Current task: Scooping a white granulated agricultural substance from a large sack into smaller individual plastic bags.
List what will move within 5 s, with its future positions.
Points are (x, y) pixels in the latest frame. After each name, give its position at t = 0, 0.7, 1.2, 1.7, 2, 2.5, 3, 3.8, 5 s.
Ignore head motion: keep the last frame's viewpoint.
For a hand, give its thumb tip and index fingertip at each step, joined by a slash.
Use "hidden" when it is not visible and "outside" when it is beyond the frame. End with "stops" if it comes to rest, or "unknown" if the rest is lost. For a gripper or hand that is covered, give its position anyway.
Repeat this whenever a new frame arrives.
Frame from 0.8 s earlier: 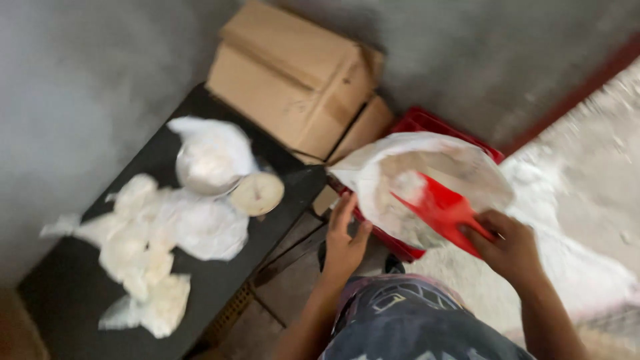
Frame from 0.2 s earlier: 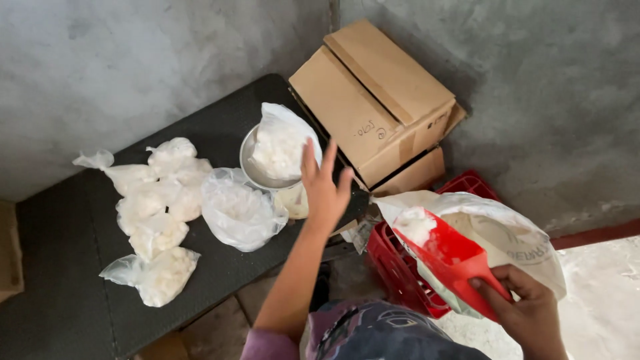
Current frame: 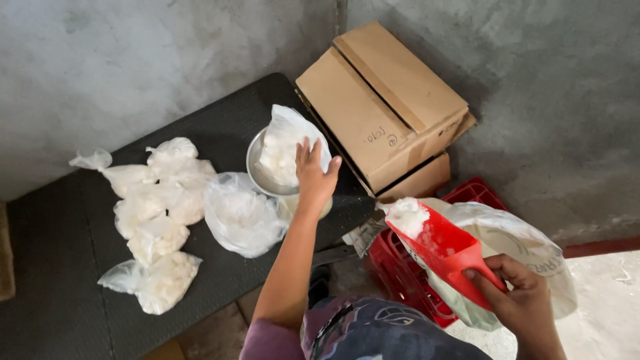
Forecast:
red plastic scoop: (445, 250) (297, 136) (270, 122) (293, 141) (290, 146) (280, 146) (274, 147) (283, 151) (272, 162)
open plastic bag of white granules: (287, 150) (301, 152) (299, 151) (293, 151) (290, 151) (293, 150) (291, 148) (293, 146) (290, 153)
left hand: (337, 161)/(318, 139) (291, 178)/(275, 157) (286, 176)/(275, 156) (281, 178)/(269, 159) (288, 177)/(280, 159) (294, 151)/(311, 173) (286, 154)/(300, 162) (288, 148)/(306, 153) (285, 168)/(302, 173)
right hand: (472, 274)/(475, 270) (341, 161)/(336, 150) (312, 147)/(309, 143) (333, 153)/(329, 151) (332, 158)/(327, 154) (322, 162)/(322, 161) (322, 160)/(321, 160) (325, 160)/(323, 159) (321, 172)/(317, 171)

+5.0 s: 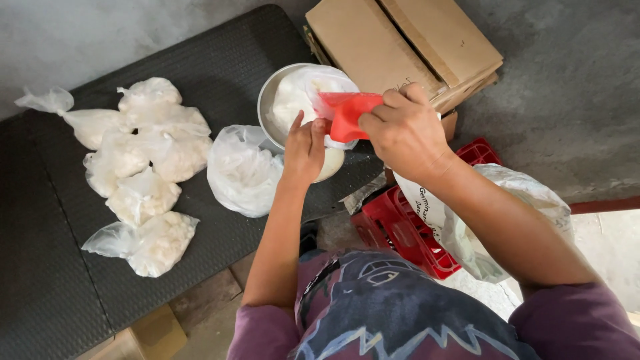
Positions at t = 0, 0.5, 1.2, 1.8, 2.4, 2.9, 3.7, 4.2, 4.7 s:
red plastic scoop: (349, 114) (357, 108) (431, 140) (552, 242) (550, 222) (523, 210) (468, 187) hidden hidden
open plastic bag of white granules: (305, 101) (307, 95) (319, 90) (319, 90) (319, 90) (342, 98) (342, 94) (319, 78) (327, 82)
left hand: (317, 120)/(331, 127) (314, 113)/(319, 123) (340, 145)/(322, 115) (510, 243)/(517, 213) (348, 124)/(358, 70) (350, 102)/(342, 39) (321, 40)/(324, 32) (334, 116)/(309, 70) (327, 98)/(328, 89)
right hand: (373, 130)/(370, 128) (380, 127)/(375, 124) (451, 157)/(463, 151) (559, 261)/(562, 262) (571, 244)/(576, 245) unknown

